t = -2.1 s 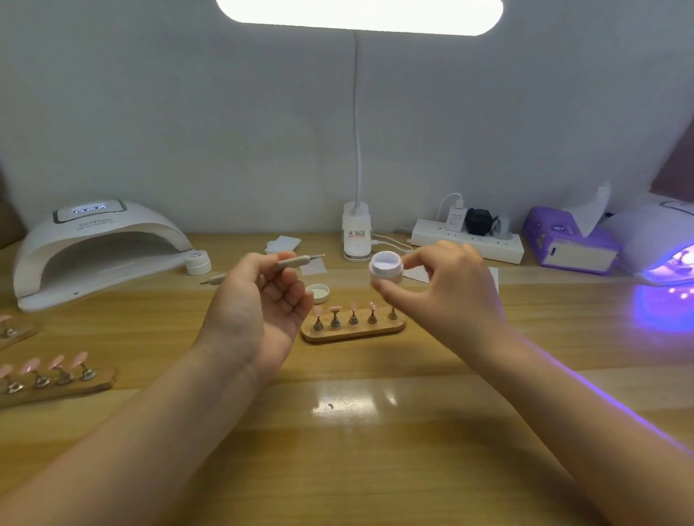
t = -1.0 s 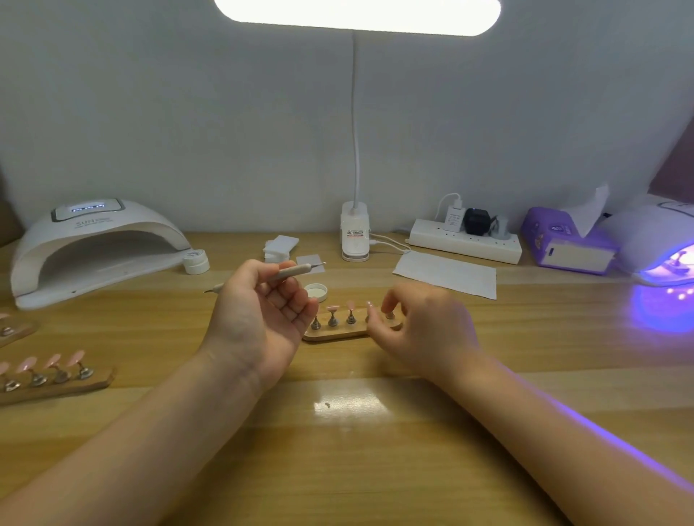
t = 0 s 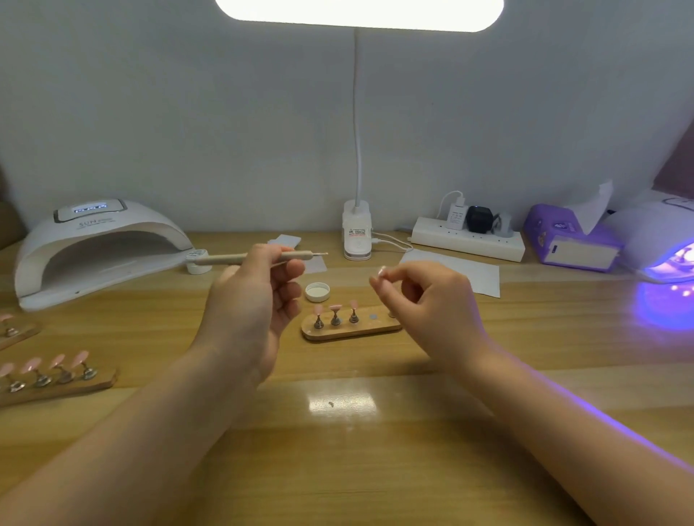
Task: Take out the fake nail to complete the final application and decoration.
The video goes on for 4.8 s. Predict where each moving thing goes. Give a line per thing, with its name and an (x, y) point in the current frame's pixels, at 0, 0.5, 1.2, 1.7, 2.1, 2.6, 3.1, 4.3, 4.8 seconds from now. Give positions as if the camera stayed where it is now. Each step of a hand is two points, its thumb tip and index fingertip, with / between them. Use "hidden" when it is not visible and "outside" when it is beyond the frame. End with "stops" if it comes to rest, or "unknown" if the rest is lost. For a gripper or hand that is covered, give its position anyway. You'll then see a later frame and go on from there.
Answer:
beige dotting tool: (253, 258) (253, 231) (267, 244) (271, 246) (266, 242) (254, 236) (269, 244) (272, 245) (237, 231)
pink fake nail on metal peg: (381, 274) (370, 251) stops
left hand: (281, 245)/(296, 249) (286, 220)/(307, 224) (307, 233)/(335, 237) (308, 234)/(337, 239) (305, 232)/(333, 236) (297, 224)/(326, 226) (309, 236)/(338, 241) (311, 236)/(337, 242) (277, 222)/(300, 224)
right hand: (374, 278)/(375, 284) (368, 258)/(363, 251) (361, 260)/(354, 254) (360, 261)/(353, 253) (362, 260)/(354, 252) (360, 260)/(355, 254) (359, 260)/(354, 254) (359, 265)/(354, 258) (365, 260)/(360, 248)

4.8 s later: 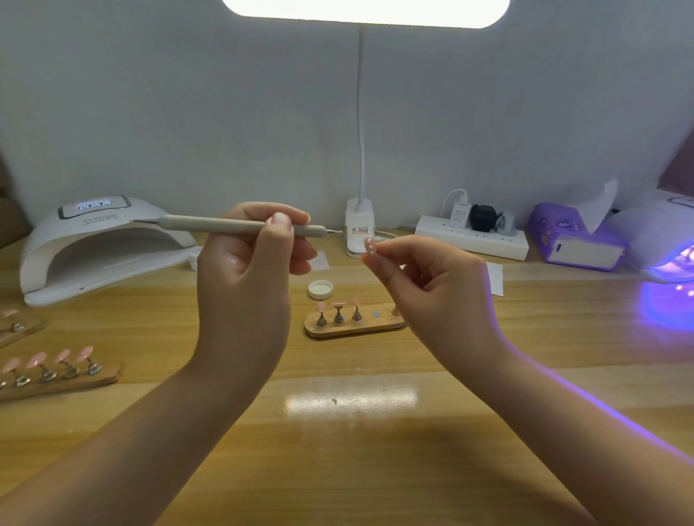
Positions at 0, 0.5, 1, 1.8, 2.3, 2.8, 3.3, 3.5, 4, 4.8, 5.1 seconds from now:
beige dotting tool: (242, 227) (254, 280) (261, 291) (260, 290) (262, 291) (278, 283) (297, 293) (299, 292) (301, 291) (298, 287) (278, 275)
small white gel jar: hidden hidden (427, 292) (427, 292) (426, 293) (366, 302) (356, 317) (351, 318) stops
pink fake nail on metal peg: (370, 249) (373, 293) (377, 306) stops
left hand: (281, 218)/(305, 220) (278, 271)/(293, 275) (284, 284)/(297, 289) (282, 284)/(296, 289) (286, 283)/(299, 289) (314, 274)/(324, 283) (331, 291)/(338, 303) (331, 291)/(338, 303) (330, 290)/(339, 301) (325, 282)/(334, 299) (297, 264)/(316, 282)
right hand: (369, 257)/(364, 245) (367, 296)/(366, 299) (375, 304)/(376, 314) (420, 295)/(441, 266) (416, 297)/(436, 291) (356, 320)/(381, 300) (346, 337)/(375, 315) (344, 337)/(369, 317) (344, 335)/(359, 313) (339, 336)/(357, 316) (340, 333)/(359, 311)

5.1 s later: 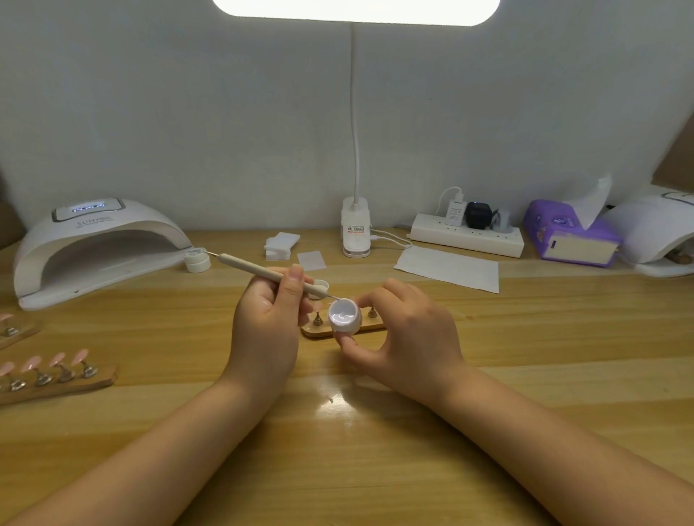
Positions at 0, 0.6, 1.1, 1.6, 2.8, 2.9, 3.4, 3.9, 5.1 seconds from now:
beige dotting tool: (273, 275) (271, 282) (269, 274) (264, 266) (256, 282) (256, 280) (270, 291) (277, 291) (264, 261)
small white gel jar: (345, 316) (346, 308) (345, 309) (341, 315) (420, 294) (420, 294) (420, 294) (420, 294) hidden
left hand: (292, 264)/(311, 282) (287, 267)/(309, 285) (285, 256)/(304, 276) (278, 236)/(299, 266) (265, 256)/(282, 280) (267, 256)/(285, 279) (283, 265)/(295, 284) (290, 267)/(301, 287) (281, 246)/(304, 260)
right hand: (336, 332)/(355, 310) (337, 325)/(355, 306) (337, 326)/(356, 307) (328, 332)/(354, 314) (412, 299)/(429, 299) (408, 298)/(432, 281) (355, 315)/(358, 313) (358, 307)/(356, 313) (357, 299)/(355, 301)

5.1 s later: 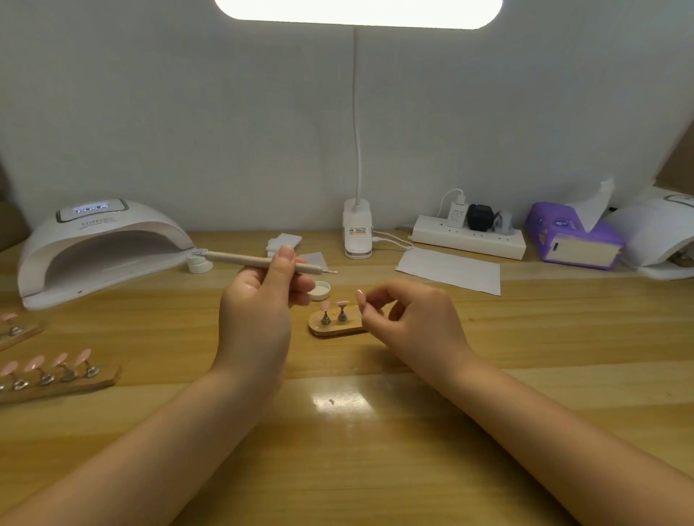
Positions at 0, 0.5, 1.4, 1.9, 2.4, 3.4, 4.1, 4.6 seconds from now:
beige dotting tool: (266, 262) (255, 225) (271, 235) (274, 239) (276, 242) (275, 246) stops
pink fake nail on metal peg: (361, 300) (366, 259) (363, 262) stops
left hand: (283, 247)/(306, 262) (297, 212)/(317, 222) (313, 221)/(330, 228) (317, 225)/(330, 233) (316, 228)/(329, 235) (315, 230)/(328, 236) (316, 236)/(332, 243) (316, 236)/(332, 243)
right hand: (358, 301)/(356, 303) (365, 260)/(362, 261) (363, 263)/(358, 260) (362, 264)/(357, 260) stops

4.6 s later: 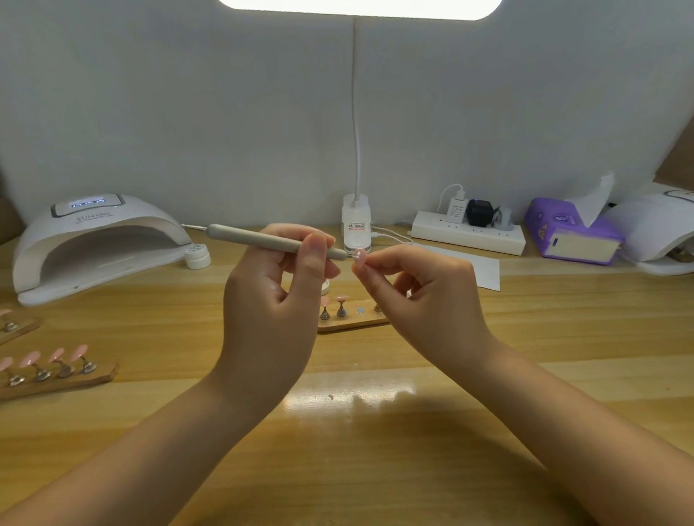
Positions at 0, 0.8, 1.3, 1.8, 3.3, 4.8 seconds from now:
beige dotting tool: (275, 243) (275, 243) (275, 244) (276, 245) (259, 242) (264, 283)
pink fake nail on metal peg: (360, 258) (360, 258) (360, 259) (361, 259) (363, 259) (358, 304)
left hand: (316, 229)/(331, 236) (316, 233)/(334, 241) (315, 233)/(333, 241) (316, 235)/(334, 243) (298, 230)/(319, 236) (280, 270)/(294, 280)
right hand: (359, 262)/(356, 259) (358, 263)/(356, 260) (358, 263)/(356, 258) (358, 263)/(356, 260) (358, 265)/(358, 262) (361, 297)/(359, 308)

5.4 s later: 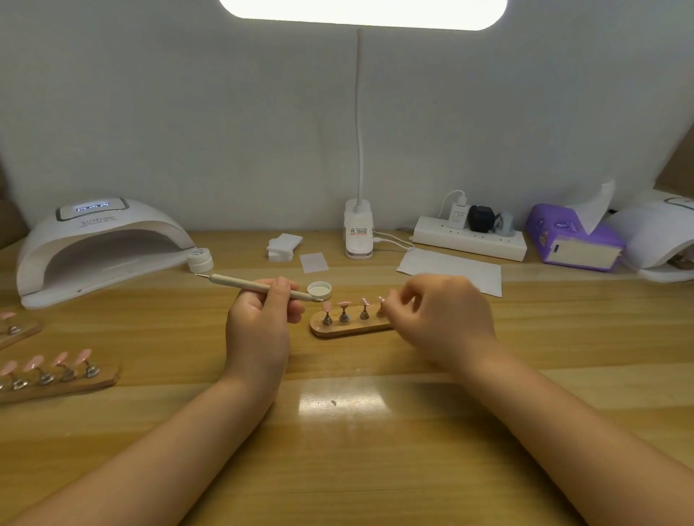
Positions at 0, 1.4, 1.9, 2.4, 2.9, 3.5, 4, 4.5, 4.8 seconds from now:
beige dotting tool: (261, 289) (293, 293) (300, 295) (302, 295) (296, 292) (287, 287) (285, 287) (282, 292) (281, 291)
left hand: (279, 276)/(293, 284) (326, 282)/(335, 288) (328, 291)/(339, 295) (332, 291)/(338, 299) (324, 286)/(335, 294) (314, 279)/(326, 285) (307, 276)/(321, 285) (308, 285)/(321, 287) (306, 284)/(318, 289)
right hand: (385, 288)/(394, 303) (359, 320)/(378, 295) (355, 322)/(372, 298) (356, 327)/(367, 301) (355, 326)/(366, 299) (351, 326)/(365, 301) stops

